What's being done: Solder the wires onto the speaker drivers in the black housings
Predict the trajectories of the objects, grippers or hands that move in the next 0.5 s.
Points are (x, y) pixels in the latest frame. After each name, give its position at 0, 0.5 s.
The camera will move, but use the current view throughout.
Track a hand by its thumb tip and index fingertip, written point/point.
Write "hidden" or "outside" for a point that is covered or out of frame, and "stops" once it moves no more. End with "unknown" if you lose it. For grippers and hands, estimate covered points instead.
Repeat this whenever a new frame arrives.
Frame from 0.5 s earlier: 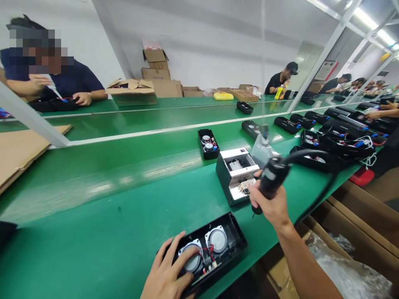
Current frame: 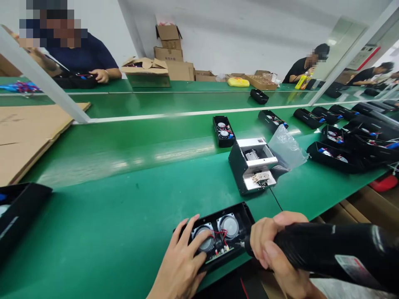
black electric screwdriver: (318, 248) (303, 241)
right hand: (268, 242)/(278, 224) (256, 236)/(264, 218)

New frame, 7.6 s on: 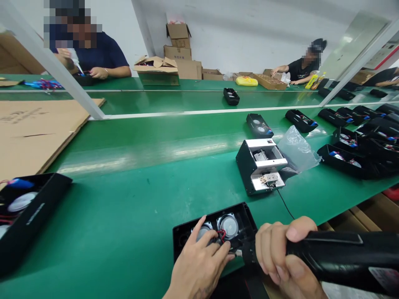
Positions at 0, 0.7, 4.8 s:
black speaker housing: (215, 238) (216, 239) (189, 132)

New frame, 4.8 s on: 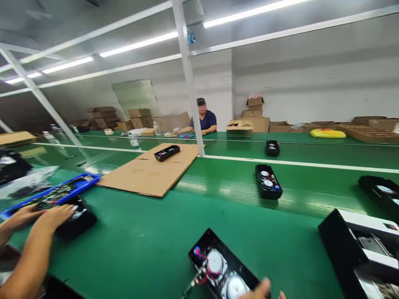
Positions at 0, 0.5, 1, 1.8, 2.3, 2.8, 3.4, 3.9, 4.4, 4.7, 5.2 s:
black speaker housing: hidden outside outside outside outside outside (291, 294) (288, 292) (290, 298) outside outside

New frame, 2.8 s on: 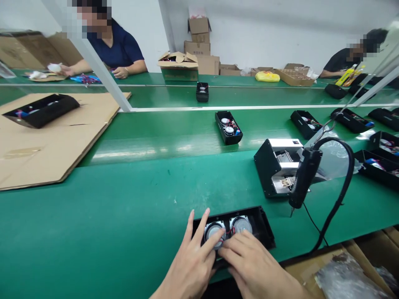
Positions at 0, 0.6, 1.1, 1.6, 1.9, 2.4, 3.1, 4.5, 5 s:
black electric screwdriver: (304, 178) (304, 178) (304, 178) (304, 178) (304, 178) (304, 178) outside hidden hidden
black speaker housing: (232, 234) (228, 217) (226, 217) (227, 220) (230, 220) (226, 237) (230, 229) (238, 222) (241, 224)
left hand: (220, 257)/(219, 252) (218, 243)/(203, 227) (218, 239)/(203, 223) (220, 243)/(204, 229) (221, 244)/(205, 233) (215, 260)/(211, 258) (224, 247)/(217, 254) (232, 242)/(235, 239) (238, 246)/(236, 238)
right hand: (233, 264)/(218, 260) (225, 232)/(220, 226) (222, 234)/(218, 223) (223, 234)/(221, 225) (221, 235)/(216, 225) (303, 194)/(315, 181) (354, 172)/(379, 170) unknown

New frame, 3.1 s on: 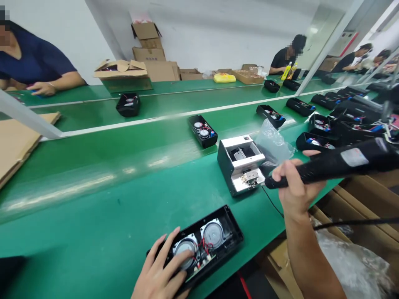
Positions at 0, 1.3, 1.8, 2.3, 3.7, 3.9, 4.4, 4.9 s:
black electric screwdriver: (327, 165) hidden hidden hidden (287, 153) (269, 165) (300, 237) (283, 238)
black speaker housing: (198, 249) (214, 231) (217, 232) (209, 238) (194, 246) (194, 246) (197, 248) (197, 248)
left hand: (190, 275)/(184, 286) (203, 263)/(205, 258) (210, 264)/(208, 255) (199, 270)/(194, 267) (211, 259)/(213, 250) (210, 259)/(212, 249) (215, 258)/(212, 255) (216, 256)/(212, 253)

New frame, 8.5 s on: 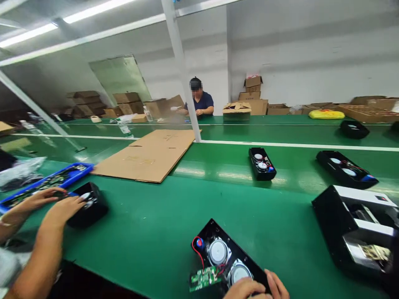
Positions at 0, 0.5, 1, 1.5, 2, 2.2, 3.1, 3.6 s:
black speaker housing: hidden (301, 291) (299, 292) (299, 294) (300, 298) (300, 297) (306, 268) (301, 294)

